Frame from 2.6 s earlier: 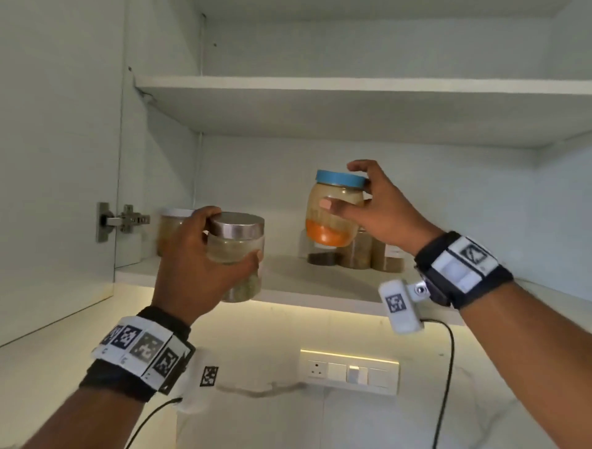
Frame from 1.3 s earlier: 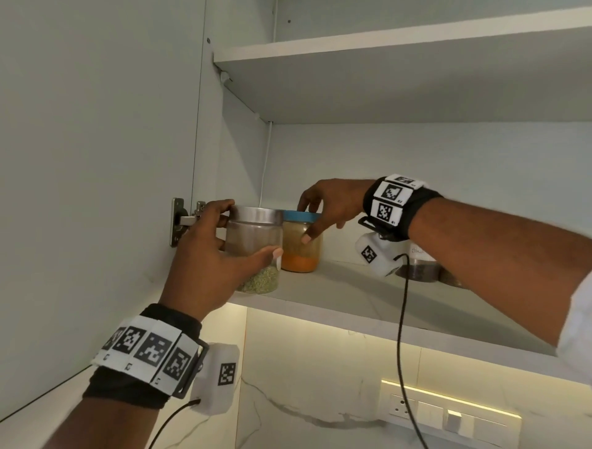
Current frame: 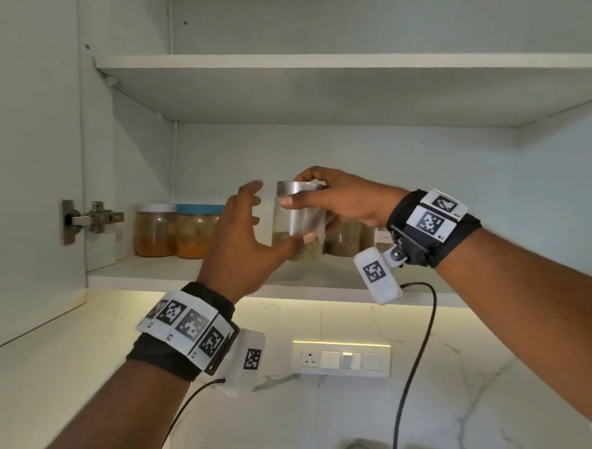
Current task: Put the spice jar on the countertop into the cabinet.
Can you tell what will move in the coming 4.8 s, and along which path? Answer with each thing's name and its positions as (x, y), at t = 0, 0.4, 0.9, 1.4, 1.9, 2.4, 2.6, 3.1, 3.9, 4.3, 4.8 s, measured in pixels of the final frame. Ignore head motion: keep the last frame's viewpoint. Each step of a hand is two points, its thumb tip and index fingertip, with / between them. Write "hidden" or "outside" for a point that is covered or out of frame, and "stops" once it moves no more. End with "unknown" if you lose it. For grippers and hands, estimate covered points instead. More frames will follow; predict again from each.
steel-lidded jar of green fennel: (300, 221) (399, 230) (410, 240) (395, 239) stops
teal-lidded jar of tan powder: hidden outside outside outside outside outside outside outside outside outside (343, 448)
steel-lidded jar of dark whole spice: hidden outside outside outside outside outside outside outside outside outside (435, 443)
left hand: (307, 238)/(265, 183) (323, 284)/(330, 281) (321, 285)/(325, 281) (320, 283)/(324, 278) (320, 285)/(324, 277) (320, 286)/(325, 281) (330, 314)/(325, 285) outside outside outside/(328, 424) outside/(340, 399)
right hand: (284, 200)/(292, 186) (373, 214)/(406, 212) (386, 229)/(416, 222) (388, 229)/(402, 217) (383, 230)/(399, 217) (397, 216)/(415, 205) (414, 248)/(426, 233) outside/(403, 446) outside outside/(415, 430) (431, 427)/(431, 383)

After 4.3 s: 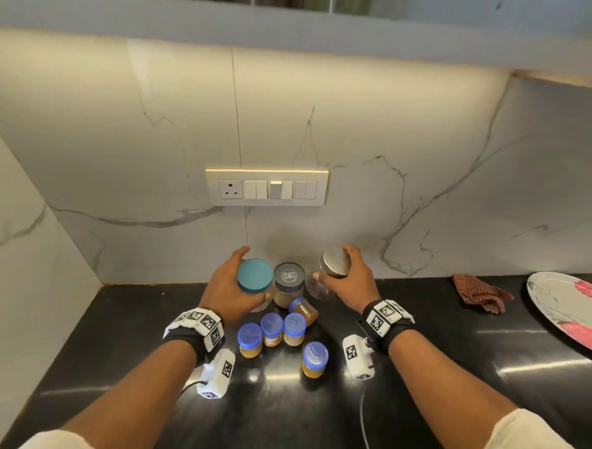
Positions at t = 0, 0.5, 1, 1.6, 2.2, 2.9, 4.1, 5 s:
teal-lidded jar of tan powder: (255, 283) (203, 284) hidden outside outside outside outside outside
steel-lidded jar of dark whole spice: (328, 273) (328, 277) hidden outside outside outside stops
left hand: (269, 294)/(249, 249) (219, 294)/(201, 227) unknown
right hand: (317, 275)/(340, 248) (330, 257)/(353, 197) unknown

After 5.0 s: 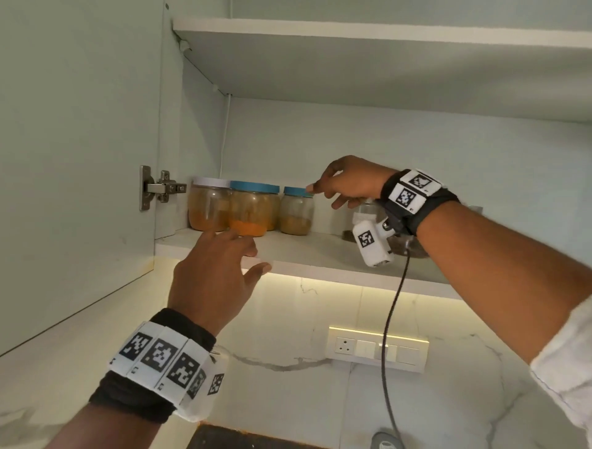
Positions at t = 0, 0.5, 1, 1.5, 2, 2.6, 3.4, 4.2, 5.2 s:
grey-lidded jar of beige powder: (387, 442) (387, 442) (387, 442) (387, 442) outside outside (425, 332) (293, 209) hidden
small blue-lidded jar of yellow spice: hidden outside outside outside outside outside (309, 299) (280, 235) (332, 224)
left hand: (271, 267)/(258, 255) (307, 283)/(290, 269) outside outside outside outside (326, 301)/(314, 271) (302, 239)/(284, 215) (358, 238)/(306, 169)
right hand: (306, 187)/(322, 187) (441, 266)/(456, 274) outside outside outside/(398, 448) outside/(419, 413) (434, 360)/(427, 273) (272, 193)/(299, 194) (319, 225)/(324, 203)

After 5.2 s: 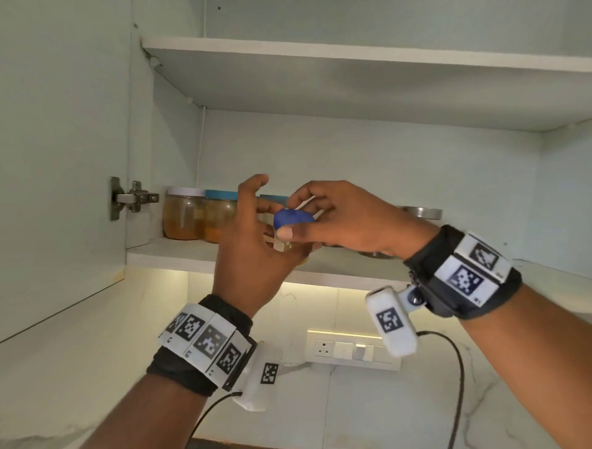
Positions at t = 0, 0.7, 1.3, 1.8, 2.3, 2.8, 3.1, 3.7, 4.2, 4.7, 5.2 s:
small blue-lidded jar of yellow spice: (293, 228) (500, 213) (521, 247) (527, 250) stops
small blue-lidded jar with white label: outside outside outside outside outside outside outside outside outside outside (467, 433)
left hand: (318, 241)/(269, 178) (411, 278)/(404, 277) (405, 285)/(410, 284) (407, 289)/(416, 287) (410, 286)/(409, 287) (412, 281)/(407, 283) (418, 329)/(407, 317) outside outside outside outside/(473, 420)
right hand: (281, 230)/(288, 209) (486, 207)/(502, 197) (498, 239)/(527, 235) (510, 247)/(537, 234) (533, 247)/(546, 239) (527, 212)/(547, 218) (571, 262)/(579, 270) outside outside outside (548, 448)/(535, 409)

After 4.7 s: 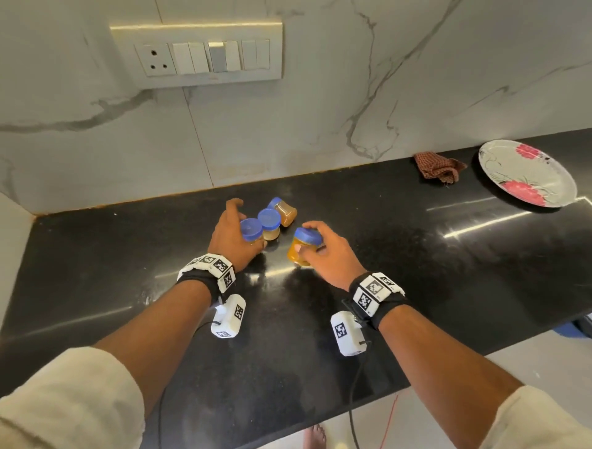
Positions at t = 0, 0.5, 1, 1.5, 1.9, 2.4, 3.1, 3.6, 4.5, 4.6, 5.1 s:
small blue-lidded jar with white label: (251, 232) (378, 79) hidden hidden hidden hidden hidden hidden outside outside outside
small blue-lidded jar of orange-yellow spice: (304, 246) (521, 64) hidden outside outside outside outside stops
left hand: (265, 240)/(245, 208) (351, 136)/(345, 85) unknown
right hand: (301, 249)/(304, 229) (446, 94)/(450, 35) unknown

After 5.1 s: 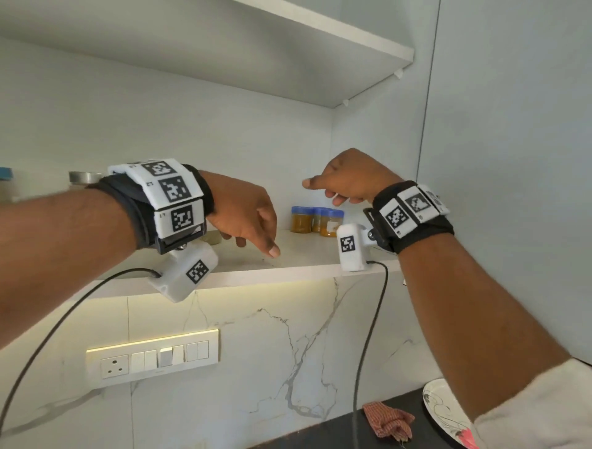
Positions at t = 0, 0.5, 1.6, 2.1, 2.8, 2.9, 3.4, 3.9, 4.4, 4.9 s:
small blue-lidded jar of beige spice: hidden outside outside outside (245, 283) (237, 254) (221, 239) (217, 242) (219, 243) (225, 243)
small blue-lidded jar of brown spice: hidden outside outside outside (339, 252) (328, 217) (303, 213) (297, 222) (284, 222) hidden
left hand: (283, 258)/(271, 249) (271, 347)/(270, 327) outside outside (264, 278)/(273, 232) (259, 242)/(263, 205) (250, 243)/(249, 210) (255, 246)/(254, 214) (260, 246)/(252, 207) (263, 248)/(232, 204)
right hand: (304, 180)/(327, 191) (297, 304)/(314, 315) outside outside/(247, 445) (325, 231)/(360, 202) (315, 206)/(346, 181) (299, 216)/(322, 212) (303, 224)/(316, 209) (284, 198)/(304, 200) (231, 230)/(251, 220)

